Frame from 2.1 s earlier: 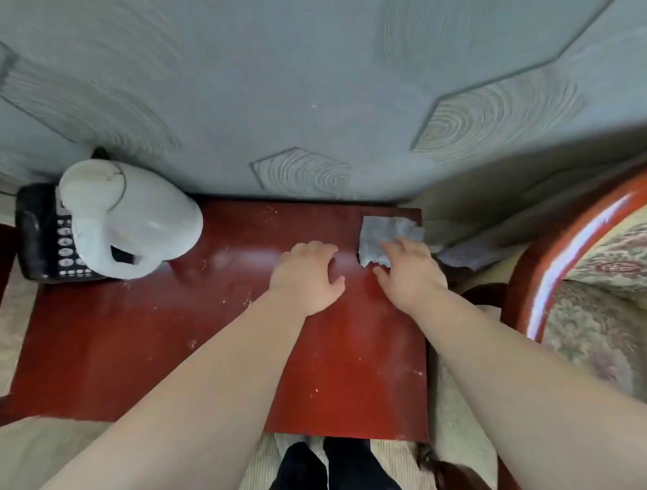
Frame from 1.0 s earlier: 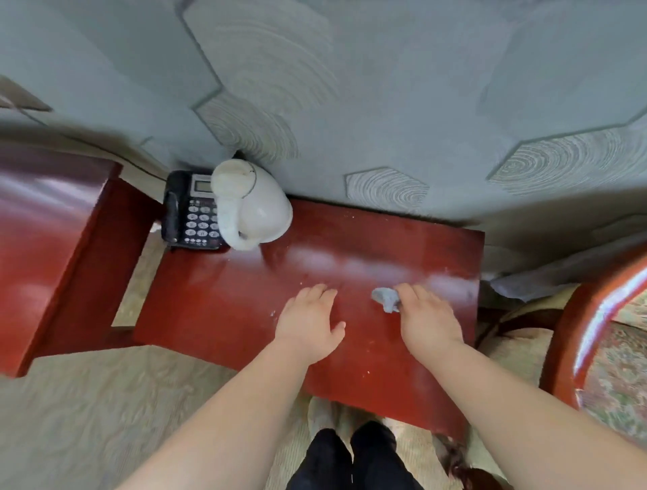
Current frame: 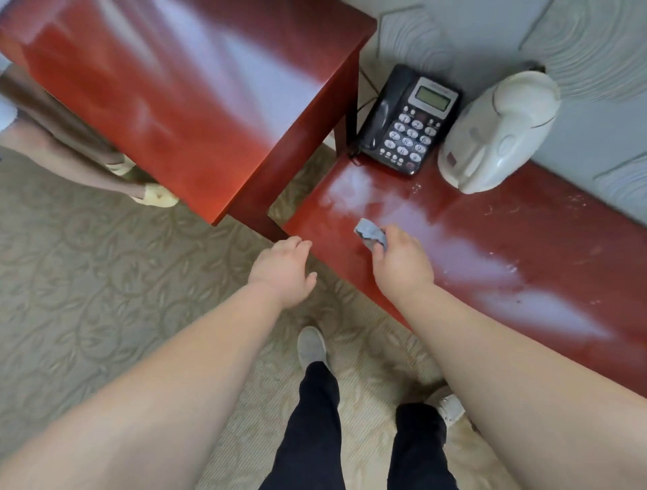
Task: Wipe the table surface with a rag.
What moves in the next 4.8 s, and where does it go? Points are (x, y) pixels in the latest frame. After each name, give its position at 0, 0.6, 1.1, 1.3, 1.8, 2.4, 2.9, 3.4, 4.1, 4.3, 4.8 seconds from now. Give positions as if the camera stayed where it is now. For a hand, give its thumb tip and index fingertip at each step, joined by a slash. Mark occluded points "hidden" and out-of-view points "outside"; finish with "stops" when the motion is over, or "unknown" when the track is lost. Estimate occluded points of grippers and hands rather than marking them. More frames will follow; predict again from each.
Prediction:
small gray-blue rag: (371, 234) (337, 226) (342, 189) (341, 249) (346, 199) (369, 205) (379, 248) (391, 196) (382, 213) (384, 275) (388, 264)
left hand: (315, 270)/(306, 240) (294, 228)/(298, 204) (304, 218)/(302, 195) (304, 219)/(302, 194) (304, 218)/(303, 192) (336, 200)/(339, 176) stops
right hand: (379, 241)/(381, 235) (319, 235)/(329, 231) (315, 210)/(321, 181) (327, 279)/(317, 250) (320, 222)/(326, 192) (337, 226)/(350, 196) (356, 266)/(360, 238) (362, 212)/(374, 185) (350, 232)/(357, 202) (354, 299)/(355, 267) (356, 288)/(361, 253)

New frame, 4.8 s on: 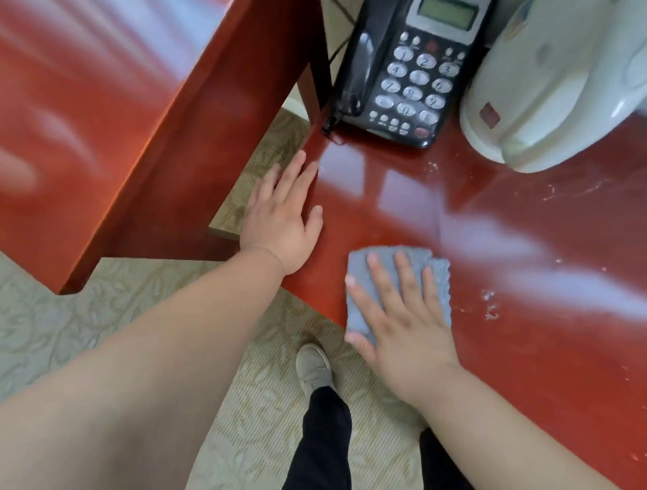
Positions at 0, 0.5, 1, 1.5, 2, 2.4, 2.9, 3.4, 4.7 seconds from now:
small gray-blue rag: (397, 290) (441, 234) (435, 271) (450, 240) (468, 210) (455, 255) (442, 355) (490, 335) (532, 297)
left hand: (313, 205)/(308, 165) (375, 229)/(378, 185) (372, 223)/(378, 183) (370, 224)/(377, 184) (371, 223)/(379, 183) (372, 223)/(378, 183) (372, 223)/(378, 183) (459, 256)/(476, 221) (463, 249)/(474, 208)
right hand: (353, 332)/(355, 277) (395, 247)/(428, 201) (380, 298)/(406, 246) (406, 256)/(431, 211) (420, 228)/(448, 183) (408, 270)/(434, 225) (400, 376)/(413, 328) (446, 350)/(466, 304) (484, 309)/(510, 264)

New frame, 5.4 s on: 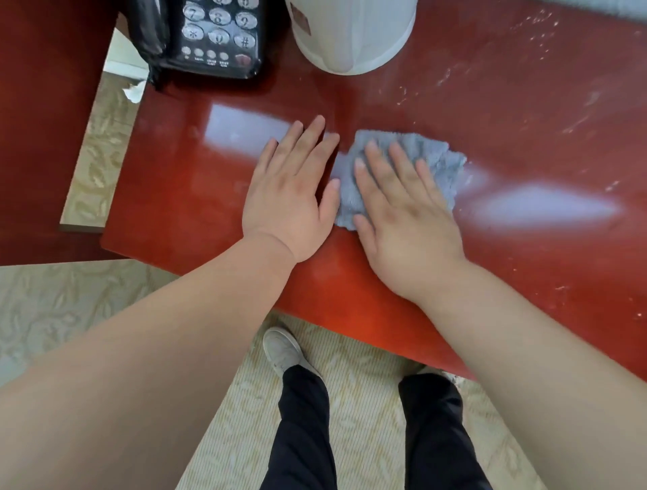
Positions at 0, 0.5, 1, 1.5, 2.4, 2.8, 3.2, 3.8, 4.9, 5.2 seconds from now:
small gray-blue rag: (399, 178) (387, 128) (418, 208) (467, 78) (458, 110) (547, 23) (471, 26) (519, 41) (598, 32) (599, 34)
left hand: (329, 177)/(328, 133) (336, 170)/(324, 128) (344, 159)/(340, 132) (365, 135)/(360, 90) (367, 134)/(359, 89) (367, 135)/(359, 90) (366, 136)/(359, 90) (411, 135)/(430, 97) (471, 63)/(458, 7) (462, 69)/(453, 19)
right hand: (365, 214)/(371, 162) (357, 161)/(354, 113) (391, 246)/(380, 194) (422, 116)/(427, 65) (416, 144)/(421, 92) (485, 52)/outside (421, 56)/outside (467, 65)/(481, 1) (551, 52)/(545, 2) (559, 59)/(544, 10)

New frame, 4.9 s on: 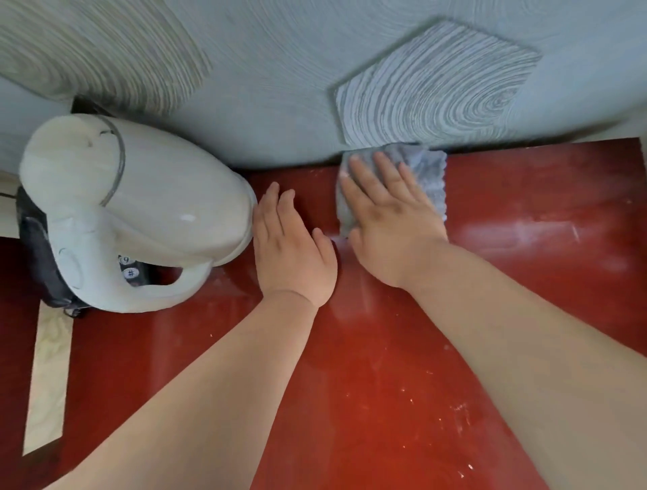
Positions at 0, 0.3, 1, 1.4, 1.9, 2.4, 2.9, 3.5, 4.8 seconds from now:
small gray-blue rag: (391, 189) (394, 188) (504, 211) (393, 265) (416, 236) (418, 313) (425, 457) (423, 459) outside
left hand: (311, 231)/(285, 194) (308, 235)/(288, 198) (311, 230)/(296, 192) (311, 232)/(295, 195) (315, 232)/(305, 193) (324, 349)/(324, 302) (318, 383)/(316, 335) (319, 384)/(316, 334) (385, 419)/(374, 362)
right hand: (355, 222)/(349, 170) (366, 223)/(352, 174) (444, 241)/(457, 193) (354, 303)/(353, 248) (369, 269)/(378, 217) (369, 349)/(380, 284) outside/(375, 436) outside/(373, 428) (592, 477)/(611, 419)

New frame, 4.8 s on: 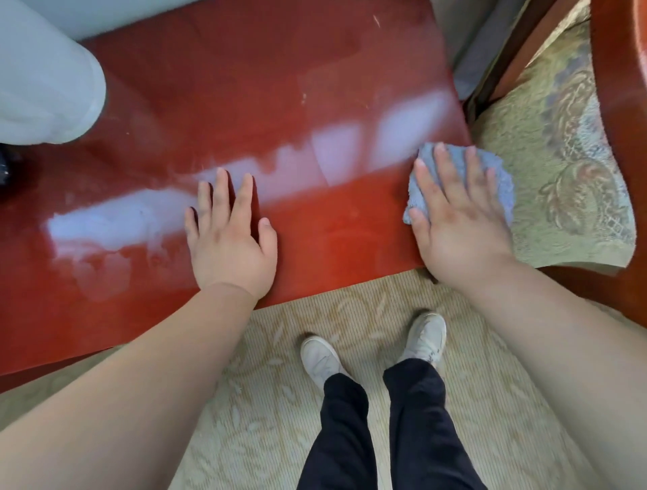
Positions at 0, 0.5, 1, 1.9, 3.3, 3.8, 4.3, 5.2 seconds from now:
small gray-blue rag: (459, 187) (458, 213) (393, 225) (431, 131) (363, 123) (426, 65) (400, 0) outside
left hand: (261, 220)/(242, 176) (258, 223)/(240, 180) (275, 181)/(246, 147) (272, 183)/(249, 143) (271, 183)/(249, 145) (278, 110)/(261, 68) (270, 87)/(255, 49) (275, 86)/(254, 48)
right hand: (420, 207)/(428, 164) (421, 240)/(420, 194) (367, 258)/(359, 215) (385, 152)/(396, 105) (325, 151)/(320, 103) (386, 85)/(400, 41) (360, 26)/outside (369, 11)/outside

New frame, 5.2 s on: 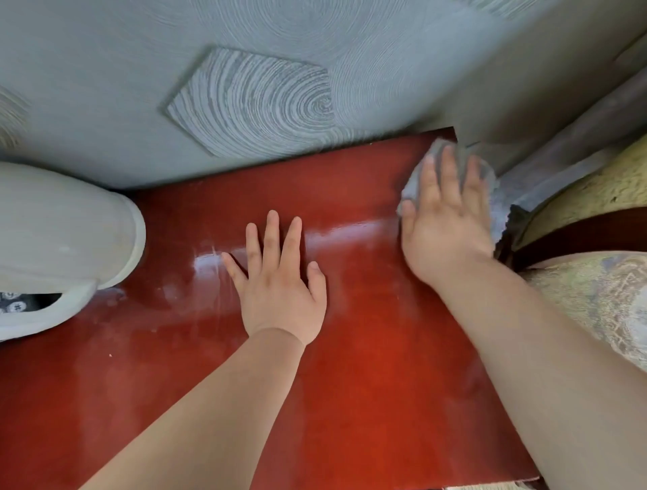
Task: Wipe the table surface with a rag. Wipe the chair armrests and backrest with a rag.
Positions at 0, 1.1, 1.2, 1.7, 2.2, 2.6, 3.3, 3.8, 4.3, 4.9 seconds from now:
small gray-blue rag: (452, 192) (460, 236) (476, 302) outside outside outside outside outside outside outside
left hand: (308, 263)/(292, 220) (307, 263)/(291, 219) (307, 262)/(292, 220) (451, 415)/(439, 342) (468, 413)/(454, 350) (467, 413)/(455, 351) (461, 402)/(446, 343) (453, 299)/(437, 245) (451, 301)/(437, 247) (457, 301)/(439, 247)
right hand: (409, 201)/(432, 160) (423, 256)/(434, 213) (445, 322)/(458, 279) outside outside outside outside outside outside outside

